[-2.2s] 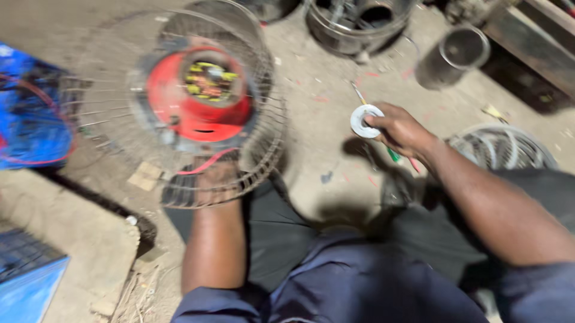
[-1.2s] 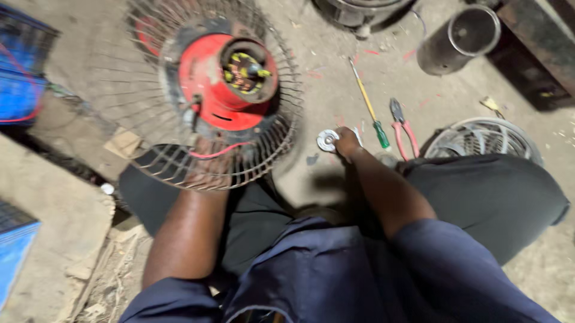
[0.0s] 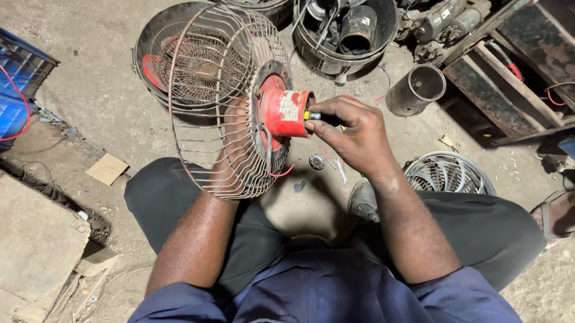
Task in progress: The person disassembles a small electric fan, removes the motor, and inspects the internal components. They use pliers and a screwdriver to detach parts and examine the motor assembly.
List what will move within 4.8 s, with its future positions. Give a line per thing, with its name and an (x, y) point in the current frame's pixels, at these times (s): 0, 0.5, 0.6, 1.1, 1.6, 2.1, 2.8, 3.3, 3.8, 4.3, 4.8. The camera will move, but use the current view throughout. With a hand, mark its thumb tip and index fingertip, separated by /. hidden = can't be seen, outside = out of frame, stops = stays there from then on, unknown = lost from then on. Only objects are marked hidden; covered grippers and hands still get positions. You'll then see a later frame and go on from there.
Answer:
wire fan guard with red motor housing: (262, 109) (246, 107) (234, 105) (227, 119) (239, 121) (243, 102) (276, 118) (316, 109) (315, 119) (320, 112) (325, 108)
motor armature with end plate and wires: (310, 115) (295, 103) (284, 96) (266, 108) (276, 110) (263, 93) (303, 122) (327, 105) (324, 104) (337, 98) (329, 109)
left hand: (262, 101)/(274, 92) (243, 90)/(258, 77) (229, 93)/(243, 81) (231, 112)/(244, 101) (241, 106)/(253, 96) (266, 72)/(277, 67) (295, 105)/(313, 93) (228, 76)/(259, 87) (244, 88)/(266, 102) (227, 80)/(260, 87) (304, 128)/(301, 122)
right hand: (310, 127)/(313, 109) (344, 100)/(346, 94) (337, 117)/(339, 118) (318, 169)/(320, 165) (325, 165)/(322, 164) (337, 93)/(343, 71) (273, 150)/(325, 97) (296, 125)/(354, 62) (300, 125)/(351, 57) (315, 114)/(356, 80) (350, 88)/(364, 77)

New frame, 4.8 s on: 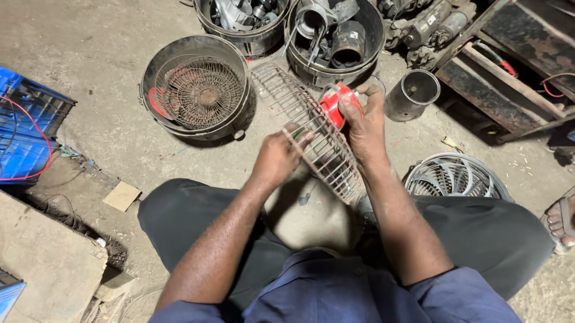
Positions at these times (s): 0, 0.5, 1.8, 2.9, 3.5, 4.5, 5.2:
wire fan guard with red motor housing: (322, 121) (329, 128) (345, 131) (341, 128) (243, 111) (264, 126) (261, 119)
motor armature with end plate and wires: (326, 121) (323, 129) (341, 135) (333, 128) (283, 100) (289, 128) (260, 113)
left hand: (304, 142)/(302, 136) (318, 140)/(307, 146) (334, 131)/(323, 143) (354, 145)/(327, 112) (242, 111)/(248, 98) (269, 103)/(281, 89) (250, 98)/(265, 78)
right hand: (344, 100)/(357, 88) (352, 98)/(338, 96) (362, 101)/(342, 100) (368, 110)/(340, 100) (369, 110)/(325, 117) (323, 123)/(317, 114) (344, 108)/(340, 85)

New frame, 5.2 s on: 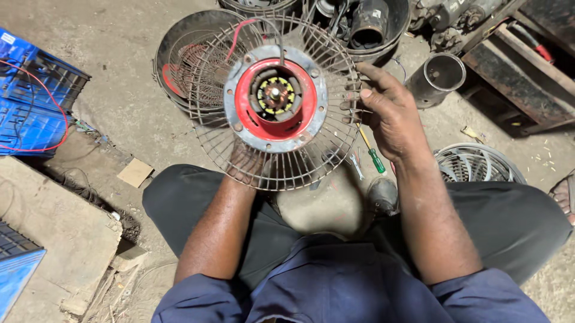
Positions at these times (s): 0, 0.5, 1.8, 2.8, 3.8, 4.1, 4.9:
wire fan guard with red motor housing: (275, 100) (293, 108) (310, 137) (313, 119) (325, 123) (328, 125) (345, 119)
motor armature with end plate and wires: (275, 94) (304, 109) (352, 139) (347, 110) (354, 112) (353, 109) (372, 104)
left hand: (265, 77)/(281, 57) (290, 87)/(309, 67) (276, 128)/(308, 116) (300, 93)/(313, 90) (316, 102)/(329, 99) (325, 111)/(335, 106) (353, 94)/(366, 86)
right hand: (362, 92)/(359, 67) (363, 93)/(365, 67) (372, 85)/(366, 86) (363, 92)/(343, 81) (372, 103)/(359, 88) (368, 101)/(361, 86) (377, 38)/(353, 52)

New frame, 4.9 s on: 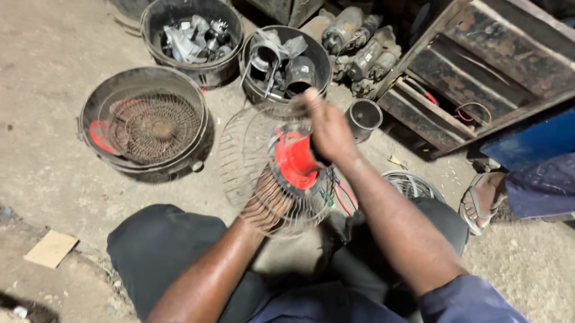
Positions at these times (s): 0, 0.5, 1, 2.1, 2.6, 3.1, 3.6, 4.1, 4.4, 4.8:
wire fan guard with red motor housing: (292, 161) (298, 158) (300, 167) (382, 130) (372, 136) (361, 143) (352, 137) (318, 151) (281, 176) (248, 194)
motor armature with end plate and wires: (314, 145) (323, 141) hidden (260, 150) (206, 141) (136, 128) (180, 129) (215, 134) (228, 135) (246, 141)
left hand: (296, 138)/(306, 131) (302, 161)/(310, 151) (291, 178)/(288, 171) (223, 153)/(231, 180) (80, 140)/(125, 162) (84, 151)/(122, 183) (132, 151)/(158, 179) (173, 153)/(197, 170) (186, 156)/(212, 167) (210, 160)/(235, 170)
right hand: (310, 92)/(291, 103) (302, 157)/(321, 125) (321, 142)/(320, 132) (403, 103)/(380, 92) unknown

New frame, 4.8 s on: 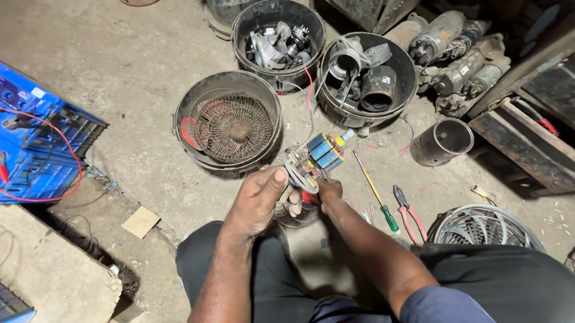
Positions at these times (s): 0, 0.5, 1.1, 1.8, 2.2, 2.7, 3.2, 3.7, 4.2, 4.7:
wire fan guard with red motor housing: (304, 199) (292, 175) stops
motor armature with end plate and wires: (318, 157) (328, 158) (374, 135) (367, 143) (367, 138) (363, 135) (365, 141) (371, 139) (369, 143) (373, 149)
left hand: (281, 173)/(302, 183) (301, 174)/(316, 168) (359, 158)/(361, 111) (352, 165)/(365, 122) (351, 139)/(370, 120) (342, 128)/(366, 131) (348, 130)/(368, 123) (355, 128)/(369, 118) (350, 123)/(370, 119) (359, 131)/(373, 118)
right hand: (310, 171)/(309, 177) (358, 155)/(346, 130) (366, 164)/(382, 120) (362, 166)/(382, 119) (360, 160)/(377, 121) (358, 156)/(376, 121) (362, 162)/(379, 126) (367, 159)/(384, 125) (365, 163)/(383, 127) (365, 169)/(388, 135)

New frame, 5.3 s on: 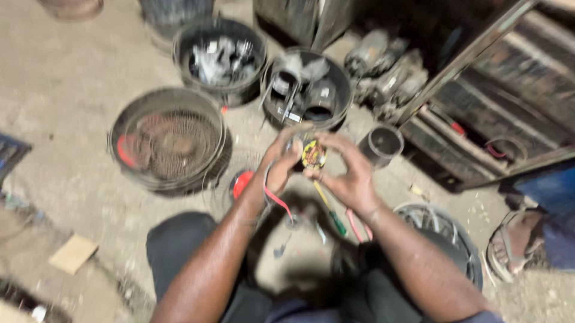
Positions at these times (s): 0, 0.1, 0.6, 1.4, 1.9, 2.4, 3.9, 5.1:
motor armature with end plate and wires: (310, 153) (308, 153) (284, 153) (263, 143) (264, 145) (266, 146) (272, 148) (324, 167)
left hand: (298, 143)/(308, 122) (300, 145)/(303, 124) (278, 146)/(283, 127) (251, 137)/(261, 127) (253, 136)/(262, 126) (258, 137)/(263, 125) (261, 140)/(265, 127) (305, 194)/(311, 148)
right hand: (305, 173)/(321, 137) (302, 171)/(315, 137) (415, 137)/(449, 111) (458, 135)/(465, 129) (464, 138)/(470, 134) (468, 137)/(476, 132) (363, 168)/(376, 149) (330, 170)/(329, 157)

